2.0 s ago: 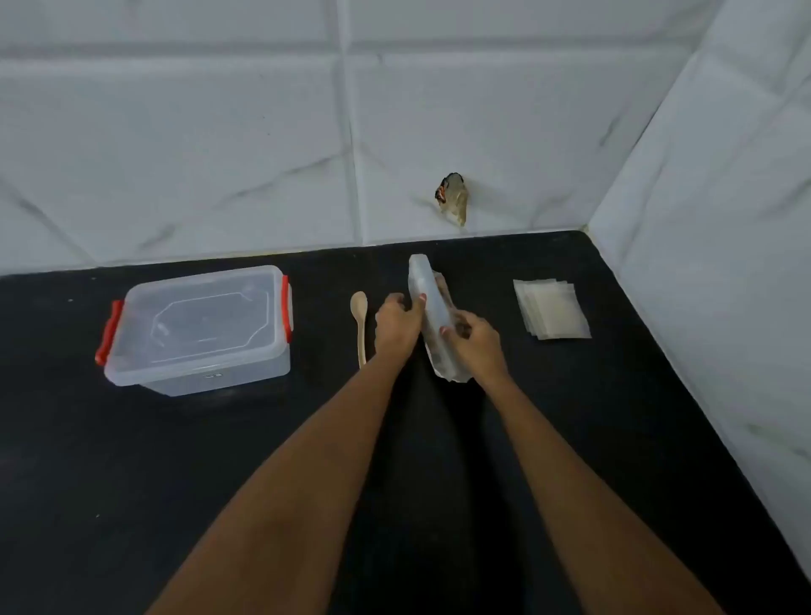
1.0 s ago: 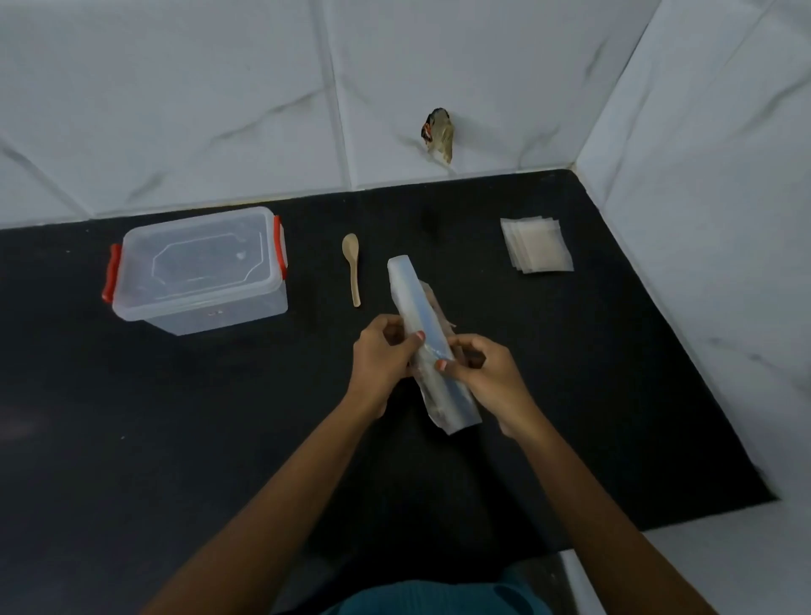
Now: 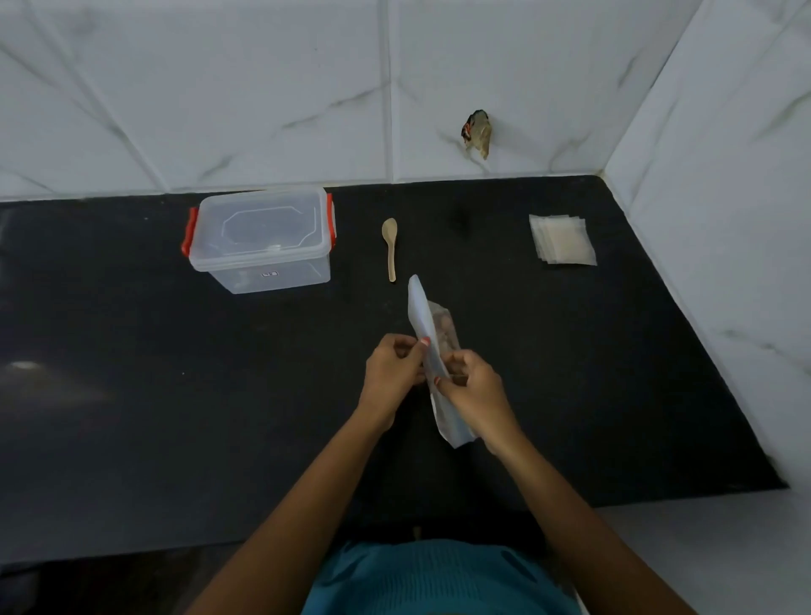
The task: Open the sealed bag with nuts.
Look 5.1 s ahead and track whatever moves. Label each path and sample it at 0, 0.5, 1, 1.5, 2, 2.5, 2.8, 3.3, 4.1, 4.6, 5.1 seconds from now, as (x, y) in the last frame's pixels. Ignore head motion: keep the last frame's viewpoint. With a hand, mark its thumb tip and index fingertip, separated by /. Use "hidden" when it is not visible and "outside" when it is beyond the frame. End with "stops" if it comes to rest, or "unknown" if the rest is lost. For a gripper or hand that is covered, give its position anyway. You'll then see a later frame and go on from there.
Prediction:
clear zip bag of nuts with blue seal: (440, 360) (437, 365) (427, 361) (423, 366) (425, 364) (431, 362) (429, 358) (445, 349) (433, 343) (443, 344) (441, 349)
left hand: (424, 337)/(418, 337) (418, 344)/(419, 339) (414, 325)/(421, 326) (404, 303)/(408, 309) (401, 318)/(410, 322) (418, 325)/(415, 325) (425, 321)/(421, 321) (394, 324)/(390, 323) (423, 283)/(414, 223) (408, 262)/(409, 249) (391, 302)/(387, 310)
right hand: (434, 372)/(437, 356) (436, 359)/(437, 346) (417, 351)/(420, 331) (411, 328)/(402, 319) (422, 331)/(423, 315) (426, 325)/(424, 322) (434, 318)/(431, 316) (504, 296)/(502, 287) (479, 296)/(501, 284) (518, 325)/(522, 309) (497, 303)/(502, 295)

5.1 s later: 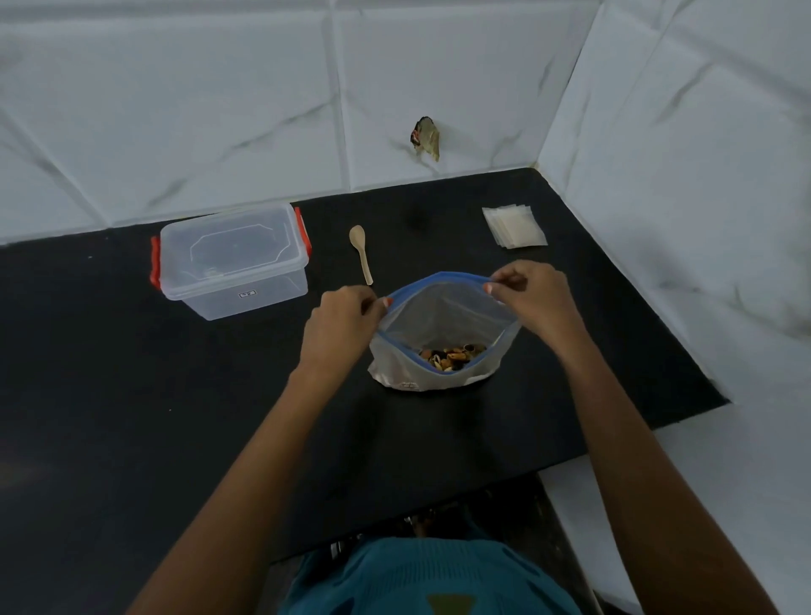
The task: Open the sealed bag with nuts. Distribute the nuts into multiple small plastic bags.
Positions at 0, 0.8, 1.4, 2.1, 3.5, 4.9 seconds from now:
left hand: (389, 298)/(384, 307) (392, 306)/(399, 303) (379, 324)/(388, 320) (380, 308)/(387, 301) (427, 337)/(428, 315) (387, 319)/(383, 298)
right hand: (484, 284)/(486, 276) (523, 304)/(518, 283) (520, 314)/(511, 312) (533, 315)/(514, 289) (501, 328)/(501, 318) (512, 321)/(514, 301)

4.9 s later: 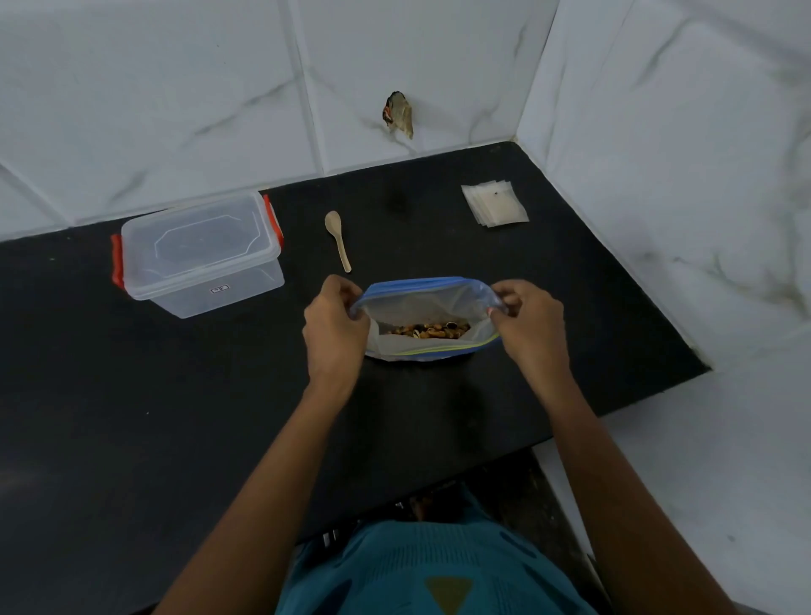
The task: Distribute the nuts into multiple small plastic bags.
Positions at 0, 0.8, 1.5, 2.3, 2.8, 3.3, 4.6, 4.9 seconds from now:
left hand: (362, 307)/(357, 285) (384, 329)/(368, 271) (376, 285)/(366, 266) (374, 279)/(381, 268) (364, 311)/(363, 319) (361, 316)/(367, 307) (364, 326)/(367, 305) (373, 328)/(371, 307)
right hand: (491, 302)/(492, 282) (485, 329)/(470, 270) (483, 283)/(484, 265) (494, 292)/(470, 284) (495, 314)/(493, 321) (502, 307)/(493, 306) (488, 322)/(502, 304) (480, 315)/(498, 300)

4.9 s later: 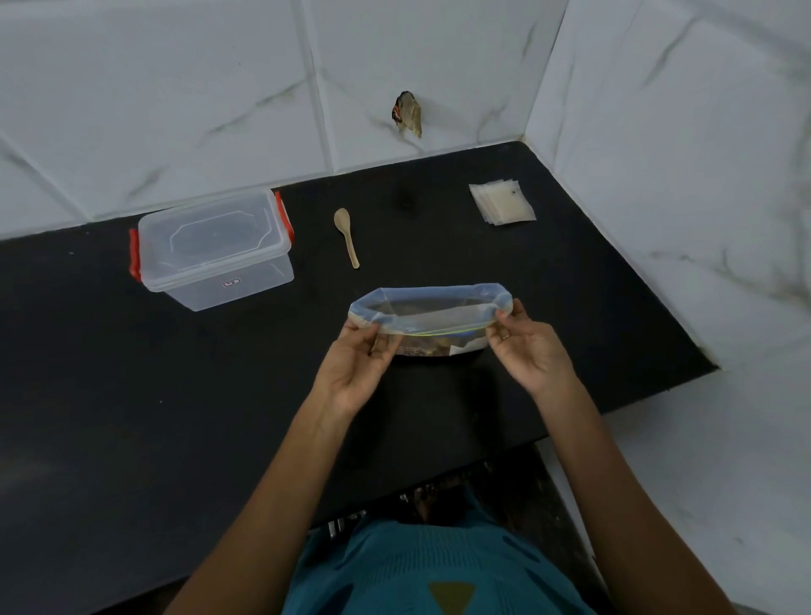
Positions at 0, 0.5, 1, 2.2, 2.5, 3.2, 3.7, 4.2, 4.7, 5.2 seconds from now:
left hand: (380, 321)/(378, 300) (382, 316)/(392, 309) (342, 318)/(387, 320) (366, 322)/(366, 299) (379, 313)/(371, 286) (372, 316)/(368, 305) (382, 298)/(389, 281) (375, 298)/(375, 273) (371, 310)/(366, 327) (361, 305)/(370, 311)
right hand: (485, 308)/(504, 295) (485, 319)/(477, 315) (502, 309)/(479, 308) (494, 328)/(476, 312) (476, 307)/(474, 284) (488, 300)/(500, 287) (476, 296)/(469, 283) (478, 295)/(482, 279) (483, 317)/(483, 318) (481, 317)/(483, 317)

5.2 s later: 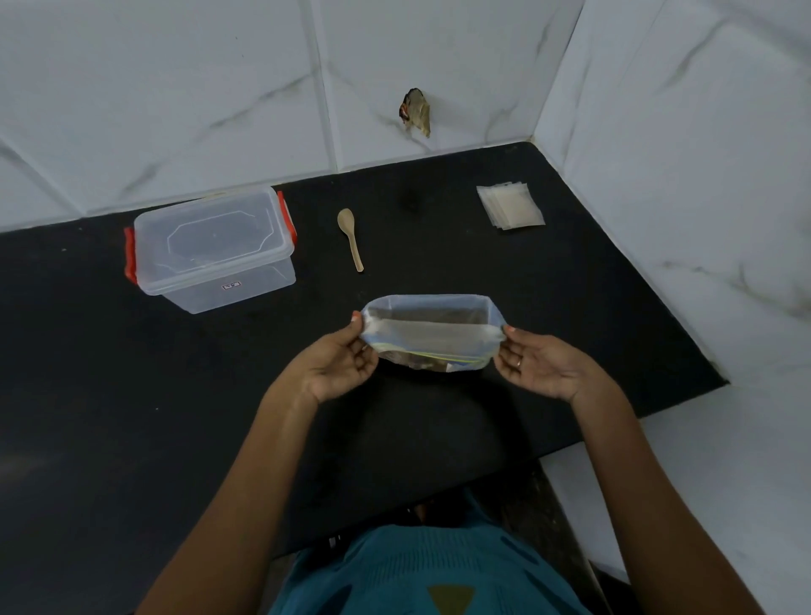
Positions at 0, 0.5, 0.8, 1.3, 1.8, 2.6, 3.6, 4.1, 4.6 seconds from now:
clear zip bag of nuts with blue seal: (432, 334) (438, 330) (439, 331) (440, 329) (440, 332) (435, 331) (440, 353) (441, 346) (444, 342)
left hand: (367, 315)/(376, 321) (384, 331)/(386, 322) (383, 345)/(387, 320) (393, 347)/(391, 316) (389, 338)/(392, 340) (375, 328)/(390, 317) (389, 353)/(373, 340) (390, 325)/(382, 305) (394, 363)/(412, 306)
right hand: (491, 330)/(494, 330) (492, 320)/(490, 320) (494, 328)/(496, 323) (489, 316)/(497, 317) (490, 341)/(490, 332) (503, 330)/(491, 324) (500, 338)/(491, 333) (495, 336)/(490, 331) (490, 339)/(491, 296)

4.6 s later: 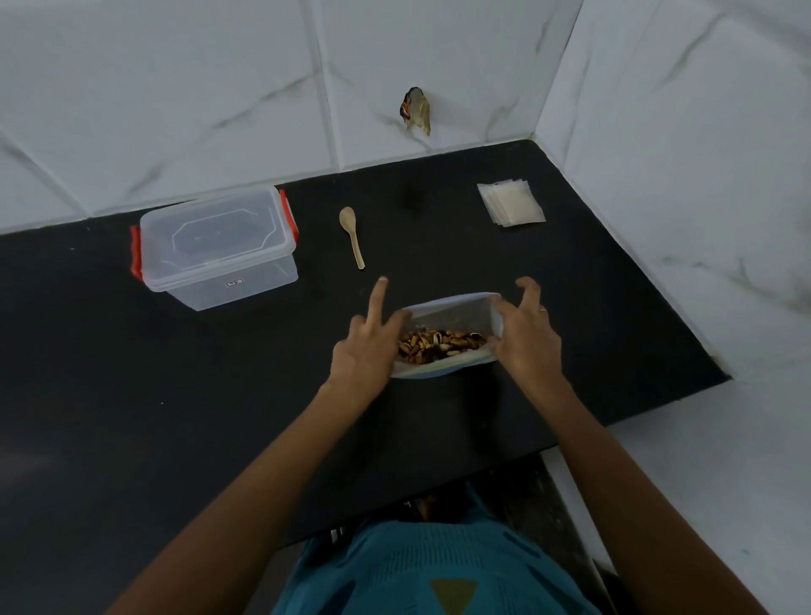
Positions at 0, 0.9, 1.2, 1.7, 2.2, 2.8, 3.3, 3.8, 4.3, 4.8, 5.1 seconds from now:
clear zip bag of nuts with blue seal: (444, 337) (443, 327) (443, 331) (439, 332) (440, 332) (440, 342) (441, 327) (447, 340) (445, 335) (447, 352) (450, 354)
left hand: (394, 357)/(412, 302) (388, 337)/(396, 289) (393, 315)/(398, 306) (397, 306)/(404, 294) (396, 317)/(389, 284) (378, 329)/(380, 338) (374, 325)/(380, 318) (398, 355)/(398, 333) (392, 345)/(399, 329) (402, 345)/(388, 343) (393, 340)/(381, 336)
right hand: (489, 334)/(490, 291) (493, 323)/(485, 293) (492, 323)/(493, 313) (488, 305)/(485, 290) (492, 308)/(498, 295) (498, 334)/(502, 342) (505, 325)/(498, 324) (495, 339)/(499, 328) (502, 333)/(498, 326) (501, 335)/(500, 333) (497, 345)/(500, 338)

